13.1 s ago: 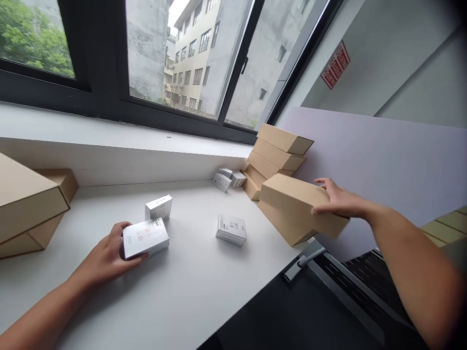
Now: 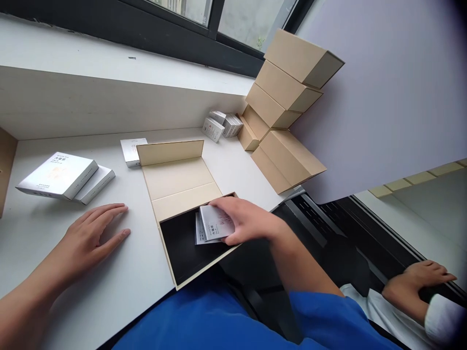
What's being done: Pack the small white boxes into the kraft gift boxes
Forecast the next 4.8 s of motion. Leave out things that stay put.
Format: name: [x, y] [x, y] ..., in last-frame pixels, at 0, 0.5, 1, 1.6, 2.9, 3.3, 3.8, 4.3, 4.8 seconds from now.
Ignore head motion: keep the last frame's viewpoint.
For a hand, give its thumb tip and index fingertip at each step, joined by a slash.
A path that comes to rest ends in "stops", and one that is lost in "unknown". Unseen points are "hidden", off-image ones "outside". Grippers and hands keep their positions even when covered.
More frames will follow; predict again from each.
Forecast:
stack of small white boxes: [215, 223] [217, 227] [217, 223] [233, 227] stops
stack of small white boxes: [66, 177] [66, 177] [66, 177] [66, 177] hidden [94, 172] [207, 233] [205, 238] [199, 242]
kraft gift box: [191, 222] [191, 222] [191, 222] [191, 222] [210, 220] [210, 219] [209, 217] [206, 220] [204, 220]
left hand: [127, 230]/[127, 210] [128, 230]/[128, 210] [128, 232]/[128, 212] [93, 204]/[44, 182] unknown
right hand: [228, 239]/[211, 208] [220, 250]/[212, 213] [228, 238]/[218, 220] [254, 195]/[245, 190] [242, 195]/[230, 197] [239, 194]/[229, 196] stops

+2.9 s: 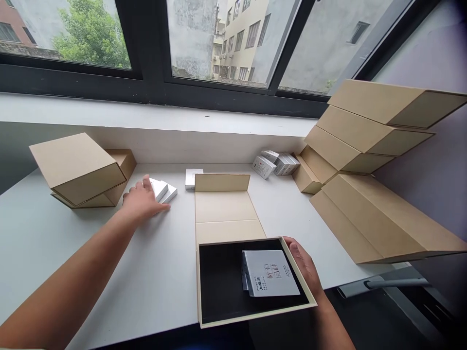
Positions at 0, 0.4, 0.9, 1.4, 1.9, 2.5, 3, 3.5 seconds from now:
stack of small white boxes: hidden [167, 188] [238, 271] [236, 277] [228, 279] [222, 281] [223, 280] [227, 286]
kraft gift box: [244, 258] [245, 257] [244, 254] [241, 257] [238, 256] [235, 256] [235, 256] [234, 252]
right hand: [289, 242]/[273, 241] [286, 240]/[273, 240] [285, 240]/[275, 243] [283, 241]/[274, 242] [281, 240]/[274, 242] [285, 240]/[273, 240] [287, 240]/[273, 240] [278, 240]/[273, 240]

